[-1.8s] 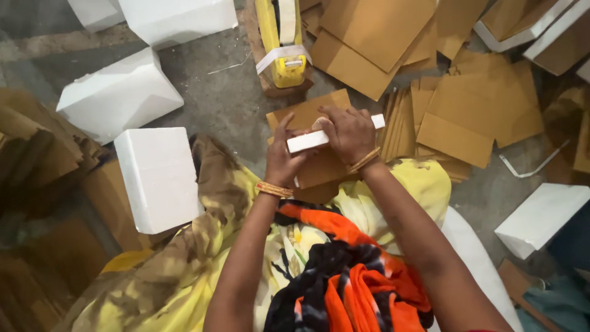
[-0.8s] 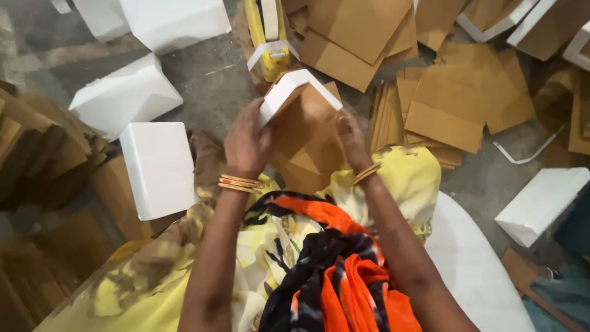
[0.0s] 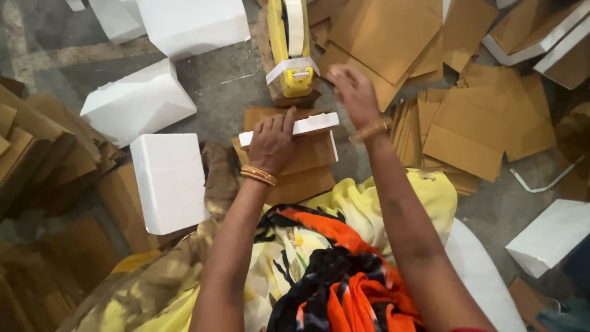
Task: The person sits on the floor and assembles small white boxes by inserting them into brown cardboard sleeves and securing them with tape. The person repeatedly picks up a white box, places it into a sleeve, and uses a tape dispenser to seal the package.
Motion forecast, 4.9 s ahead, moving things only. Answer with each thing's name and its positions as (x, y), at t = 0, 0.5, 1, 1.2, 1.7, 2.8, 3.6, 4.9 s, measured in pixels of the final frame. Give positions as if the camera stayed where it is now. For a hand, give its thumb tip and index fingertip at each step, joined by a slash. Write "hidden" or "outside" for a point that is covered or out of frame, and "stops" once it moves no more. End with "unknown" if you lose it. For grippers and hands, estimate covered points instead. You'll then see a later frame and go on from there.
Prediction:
white foam corner piece with cardboard cover: (297, 140) (292, 133) (291, 129) (292, 129) (293, 134) (309, 164) (314, 152) (325, 137)
left hand: (299, 132)/(291, 109) (288, 124)/(287, 110) (288, 124)/(284, 107) (284, 126)/(283, 108) (281, 126)/(284, 108) (301, 156)/(307, 141) (282, 148)/(286, 133) (302, 139)/(297, 119)
right hand: (337, 74)/(331, 71) (317, 131)/(315, 127) (315, 121)/(322, 121) (315, 128)/(328, 111) (309, 98)/(315, 62) (336, 144)/(343, 117) (310, 57)/(307, 63) (324, 128)/(328, 116)

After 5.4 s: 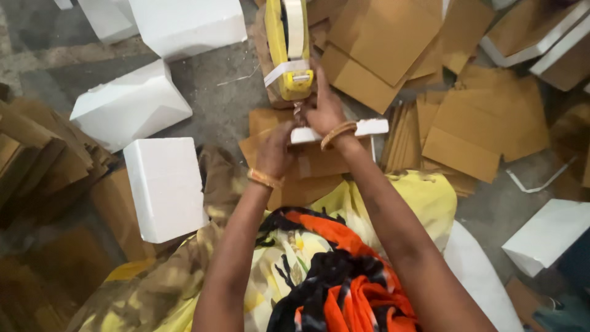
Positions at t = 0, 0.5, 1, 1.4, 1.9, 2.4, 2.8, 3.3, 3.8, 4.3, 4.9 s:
white foam corner piece with cardboard cover: (332, 146) (331, 150) (328, 154) (329, 158) (302, 155) hidden hidden hidden hidden hidden hidden
small scrap of clear tape: hidden hidden hidden hidden (368, 154) (336, 150) (311, 172) (304, 173) (270, 155) (8, 178) hidden
left hand: (299, 145)/(296, 124) (296, 158)/(295, 141) (304, 160)/(288, 140) (308, 162)/(298, 143) (273, 166)/(259, 147) (199, 176)/(181, 148) (308, 181)/(310, 173) (303, 181)/(298, 178) (262, 162)/(259, 166) (16, 195)/(23, 191) (113, 165)/(90, 148)
right hand: (300, 104)/(317, 60) (296, 128)/(294, 114) (296, 130)/(294, 117) (291, 119)/(293, 104) (373, 152)/(378, 133) (337, 155)/(348, 133) (312, 173)/(321, 144) (308, 175)/(313, 149) (297, 198)/(301, 165) (319, 166)/(322, 153) (318, 169)/(321, 155)

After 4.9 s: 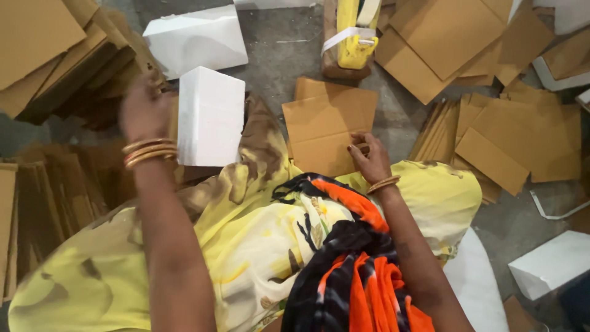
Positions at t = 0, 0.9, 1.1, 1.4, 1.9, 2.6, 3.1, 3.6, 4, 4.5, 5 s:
white foam corner piece: (211, 116) (281, 81) (344, 131) (343, 150) (328, 157) (343, 126) stops
creased brown cardboard sheet: (328, 131) (328, 131) (328, 131) (328, 131) (335, 116) (357, 99) (360, 154) (364, 99) (366, 99) hidden hidden
creased brown cardboard sheet: (446, 30) (446, 30) (446, 30) (446, 30) (446, 30) (446, 30) (446, 30) (457, 8) (457, 2) (440, 70) (420, 83)
left hand: (170, 96)/(154, 77) (233, 111)/(240, 93) (296, 154)/(308, 138) (286, 135)/(295, 118) (313, 120)/(303, 105) (326, 123)/(329, 102) (332, 126)/(335, 104) stops
right hand: (350, 148)/(355, 136) (379, 137)/(384, 121) (380, 136)/(416, 92) (359, 154)/(364, 128) (346, 153)/(335, 136) (355, 129)/(385, 91) (361, 130)/(363, 105) (428, 61)/(466, 21) (426, 58)/(452, 24) (473, 82)/(469, 80) (417, 103)/(440, 89)

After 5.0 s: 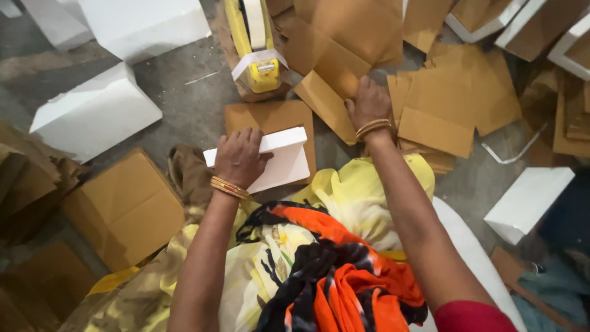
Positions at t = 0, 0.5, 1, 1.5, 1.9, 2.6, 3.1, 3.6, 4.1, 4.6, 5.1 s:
white foam corner piece: (273, 156) (271, 153) (272, 145) (268, 145) (267, 140) (267, 137) (257, 125) (254, 123) (250, 120) (254, 126) (259, 132)
creased brown cardboard sheet: (337, 90) (280, 183) (251, 197) (265, 175) (270, 168) (266, 167) (265, 147) (258, 149) (260, 147) (258, 150) (259, 155)
left hand: (270, 156)/(259, 136) (271, 153)/(266, 130) (272, 153)/(268, 134) (268, 156)/(257, 139) (266, 156)/(258, 134) (240, 159)/(222, 137) (258, 135)/(247, 115) (260, 133)/(246, 119) (254, 132)/(244, 117) (250, 136)/(246, 121) (256, 141)/(252, 123)
right hand: (346, 102)/(363, 84) (335, 168)/(325, 162) (277, 163)/(267, 143) (282, 167)/(285, 146) (285, 147)/(293, 123) (299, 140)/(297, 115) (298, 118)/(289, 100) (281, 100)/(279, 101) (285, 129)/(298, 128) (296, 98)/(291, 74) (276, 107)/(280, 75)

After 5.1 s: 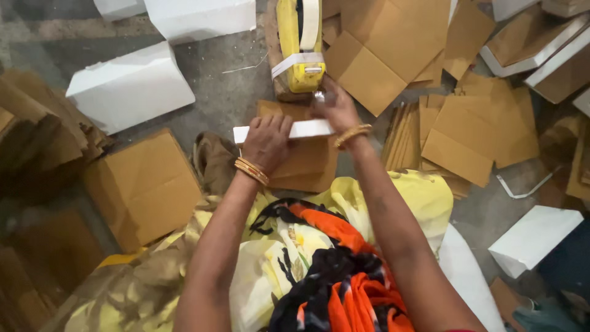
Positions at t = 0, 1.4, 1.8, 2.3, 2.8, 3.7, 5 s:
white foam corner piece: (295, 130) (325, 127) (322, 121) (340, 113) (342, 113) (333, 146) (332, 149)
creased brown cardboard sheet: (302, 157) (323, 157) (326, 150) (347, 141) (326, 146) (327, 171) (322, 177)
left hand: (291, 139)/(290, 120) (283, 136)/(284, 117) (290, 135)/(291, 118) (298, 127)/(299, 105) (310, 129)/(301, 110) (302, 162)/(301, 140) (303, 163)/(296, 123)
right hand: (313, 106)/(321, 74) (359, 127)/(356, 112) (320, 53)/(317, 57) (313, 142)/(309, 137) (319, 138)/(323, 132) (306, 128)/(304, 109) (331, 163)/(326, 140)

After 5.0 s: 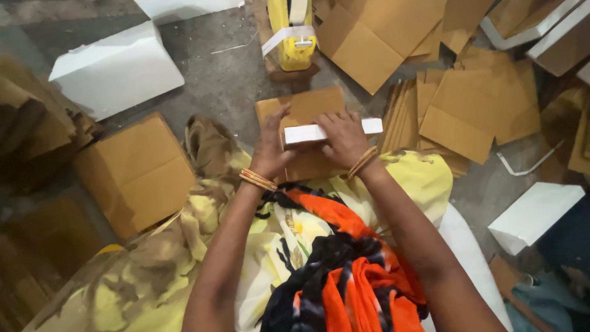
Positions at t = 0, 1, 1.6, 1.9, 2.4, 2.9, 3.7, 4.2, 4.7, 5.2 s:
white foam corner piece: (324, 132) (338, 71) (298, 101) (295, 100) (292, 93) (293, 99) (297, 127) (304, 127) (330, 106) (317, 97)
creased brown cardboard sheet: (315, 160) (343, 110) (309, 129) (308, 128) (299, 123) (302, 130) (306, 152) (313, 153) (321, 134) (310, 127)
left hand: (296, 147)/(287, 105) (308, 126)/(291, 84) (289, 108)/(293, 85) (287, 106)/(291, 91) (282, 101)/(285, 88) (286, 113)/(288, 92) (289, 130)/(295, 115) (295, 131)/(302, 119) (281, 112)/(287, 95) (283, 107)/(291, 91)
right hand: (324, 146)/(319, 122) (339, 125)/(344, 108) (329, 44)/(325, 44) (308, 31)/(306, 39) (320, 118)/(319, 115) (330, 109)/(331, 81) (313, 114)/(316, 78) (335, 108)/(338, 92) (380, 90)/(366, 72) (316, 89)/(313, 86)

